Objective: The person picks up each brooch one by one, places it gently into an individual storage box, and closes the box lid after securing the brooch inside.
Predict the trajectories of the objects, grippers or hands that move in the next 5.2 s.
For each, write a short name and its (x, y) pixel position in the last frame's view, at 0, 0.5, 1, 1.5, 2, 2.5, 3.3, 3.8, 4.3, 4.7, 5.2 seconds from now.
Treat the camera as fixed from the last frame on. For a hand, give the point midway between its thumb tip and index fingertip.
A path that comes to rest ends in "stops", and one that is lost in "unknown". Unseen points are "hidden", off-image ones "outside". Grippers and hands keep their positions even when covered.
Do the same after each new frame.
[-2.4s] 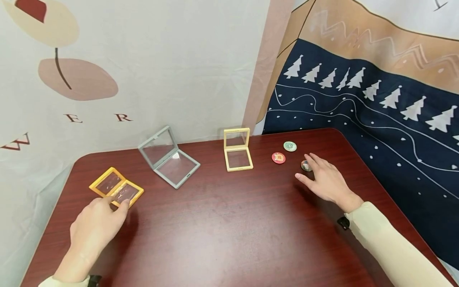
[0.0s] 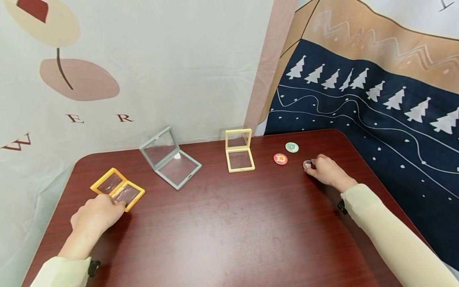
orange-yellow hinged storage box: (118, 189) (117, 189) (118, 189) (121, 191) (126, 193) (134, 194) (143, 200) (150, 202) (157, 204) (164, 206) (173, 205)
round blue multicolored brooch: (308, 165) (309, 165) (310, 166) (311, 164) (312, 163) (310, 162) (299, 165) (293, 167) (285, 170) (280, 173) (272, 176)
left hand: (109, 206) (108, 208) (108, 208) (111, 209) (115, 215) (120, 215) (130, 220) (137, 223) (144, 225) (149, 226) (157, 224)
right hand: (304, 170) (306, 171) (305, 172) (305, 166) (305, 165) (303, 164) (292, 167) (285, 169) (279, 173) (272, 175) (265, 179)

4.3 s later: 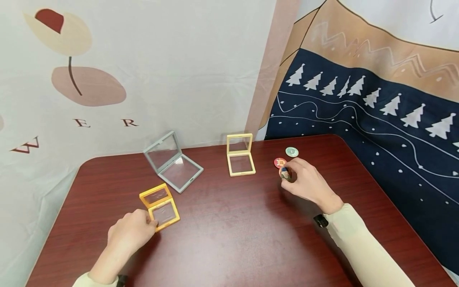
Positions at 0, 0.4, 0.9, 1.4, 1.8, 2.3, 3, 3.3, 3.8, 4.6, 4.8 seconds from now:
orange-yellow hinged storage box: (160, 206) (167, 208) (175, 207) (186, 207) (193, 207) (205, 207) (221, 205) (224, 204) (227, 205) stops
round blue multicolored brooch: (285, 173) (280, 176) (273, 179) (264, 184) (256, 187) (246, 193) (234, 202) (231, 207) (229, 212) stops
left hand: (147, 227) (152, 227) (160, 226) (168, 225) (176, 225) (188, 223) (204, 222) (208, 221) (210, 221) stops
right hand: (279, 176) (273, 178) (265, 182) (257, 187) (250, 190) (238, 197) (227, 204) (225, 209) (226, 216) (225, 207) (230, 195)

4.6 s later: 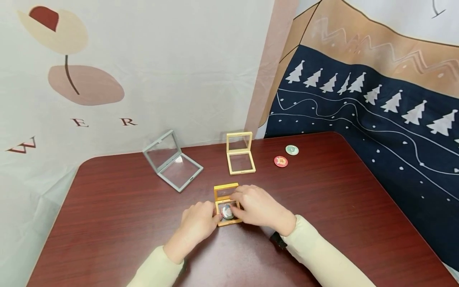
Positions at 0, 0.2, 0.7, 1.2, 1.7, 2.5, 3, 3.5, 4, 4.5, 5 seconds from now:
orange-yellow hinged storage box: (227, 204) (228, 205) (228, 205) (228, 207) (228, 210) (229, 211) (229, 211) (229, 210) (230, 213) (231, 218) (231, 218)
left hand: (211, 220) (212, 220) (211, 221) (210, 220) (210, 220) (208, 222) (211, 224) (211, 225) (214, 228) (212, 233) (213, 233)
right hand: (225, 206) (230, 194) (228, 186) (230, 195) (230, 207) (233, 218) (233, 220) (233, 222) (234, 226) (236, 230) (236, 231)

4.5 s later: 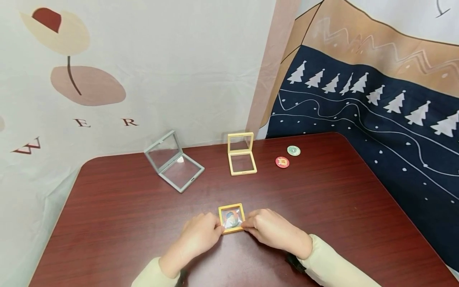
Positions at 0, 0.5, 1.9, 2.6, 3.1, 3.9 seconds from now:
left hand: (213, 234) (214, 233) (181, 196) (163, 185) (161, 185) (163, 190)
right hand: (237, 231) (237, 232) (260, 168) (268, 162) (271, 163) (273, 162)

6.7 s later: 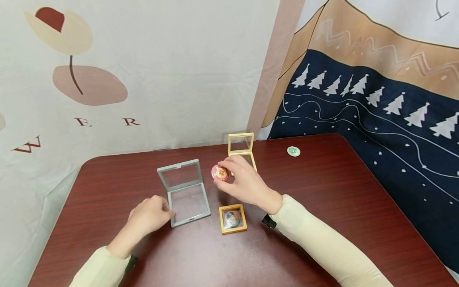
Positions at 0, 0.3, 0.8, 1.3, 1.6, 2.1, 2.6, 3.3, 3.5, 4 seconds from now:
large gray hinged storage box: (184, 192) (184, 196) (185, 201) (185, 203) (185, 203) (185, 203) (185, 203) (185, 203) (185, 204) (186, 213)
round red and yellow brooch: (220, 173) (212, 180) (200, 195) (188, 208) (187, 213) stops
left hand: (162, 216) (161, 218) (160, 220) (160, 225) stops
right hand: (210, 175) (202, 181) (191, 197) (182, 210) (182, 215) (180, 217) (183, 193) (190, 174) (191, 178) (194, 193)

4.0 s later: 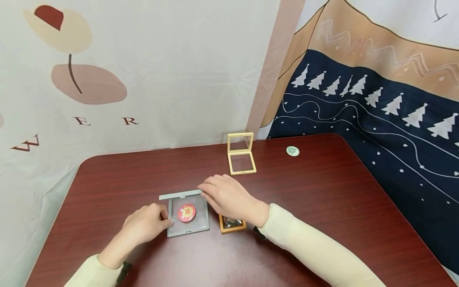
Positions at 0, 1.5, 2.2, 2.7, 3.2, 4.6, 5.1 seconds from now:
left hand: (162, 223) (157, 224) (160, 237) (160, 237) (159, 237) (157, 233) (173, 168)
right hand: (194, 193) (204, 226) (205, 228) (203, 220) (241, 172) (281, 144) (284, 148)

